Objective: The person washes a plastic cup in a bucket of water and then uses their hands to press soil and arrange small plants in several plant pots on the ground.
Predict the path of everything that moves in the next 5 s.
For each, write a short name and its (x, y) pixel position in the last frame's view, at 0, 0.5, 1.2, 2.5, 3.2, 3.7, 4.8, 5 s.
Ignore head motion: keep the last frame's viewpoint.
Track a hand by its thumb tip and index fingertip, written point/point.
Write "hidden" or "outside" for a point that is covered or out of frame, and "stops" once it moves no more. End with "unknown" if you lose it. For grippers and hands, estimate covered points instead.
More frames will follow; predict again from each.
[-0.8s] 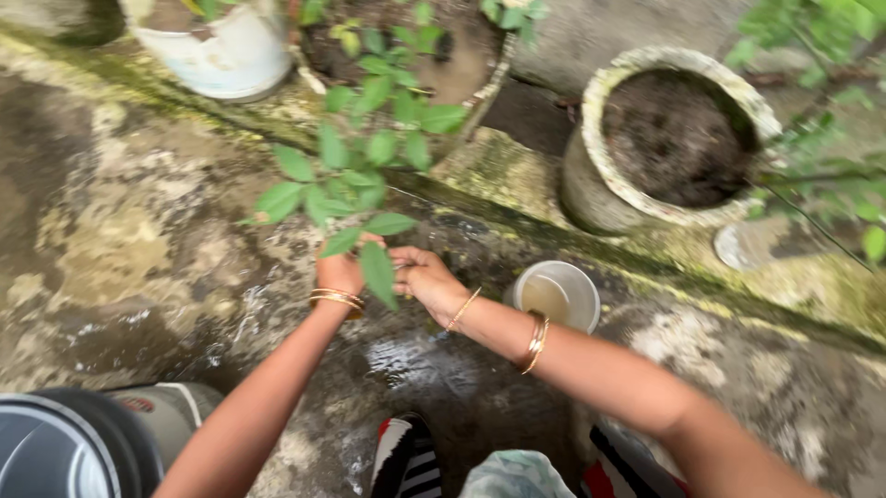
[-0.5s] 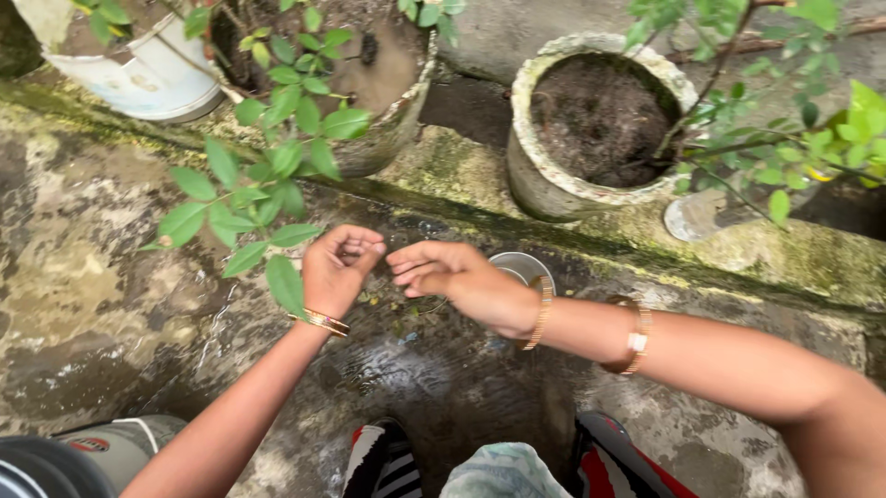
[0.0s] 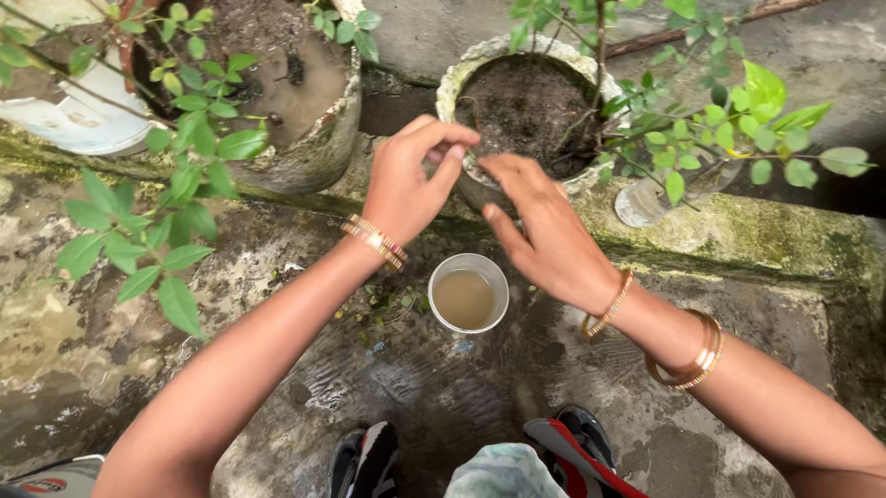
tiny bit of plant debris: hidden hidden hidden hidden hidden hidden (484, 158) (455, 179)
left hand: (460, 147)/(472, 136) (484, 110)/(503, 98) (489, 121)/(494, 116) (485, 106)/(493, 97) (489, 115)/(497, 105) (499, 101)/(500, 104) (477, 159)/(475, 157) (446, 181)/(449, 178)
right hand: (487, 209)/(480, 162) (501, 160)/(517, 122) (507, 153)/(516, 150) (504, 151)/(513, 158) (527, 156)/(517, 125) (522, 157)/(517, 142) (488, 165)/(486, 143) (463, 184)/(458, 166)

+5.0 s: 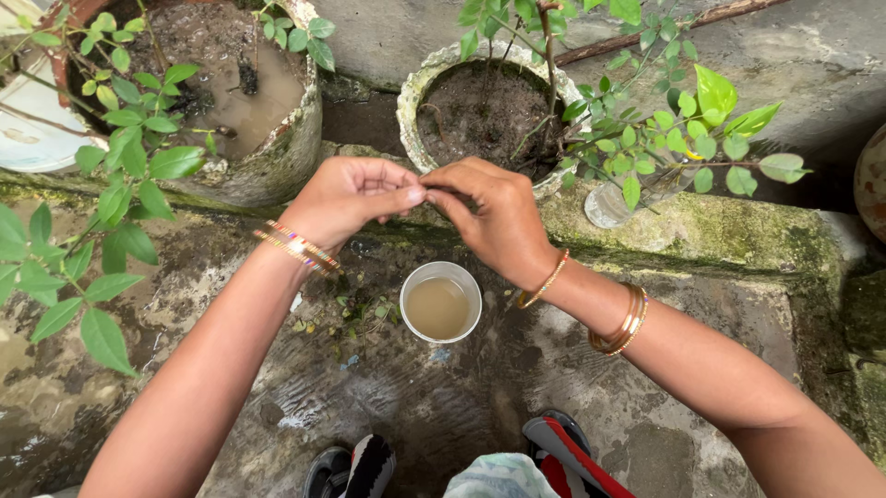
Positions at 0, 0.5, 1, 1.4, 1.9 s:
tiny bit of plant debris: (424, 191) (335, 246) (293, 265) (279, 277) hidden
left hand: (415, 193)/(419, 190) (326, 246)/(333, 244) (284, 269)/(290, 267) (267, 277)/(276, 277) (265, 284)/(261, 283)
right hand: (430, 196)/(425, 179) (340, 247)/(333, 236) (299, 266)/(291, 259) (285, 275)/(283, 271) (277, 287)/(263, 282)

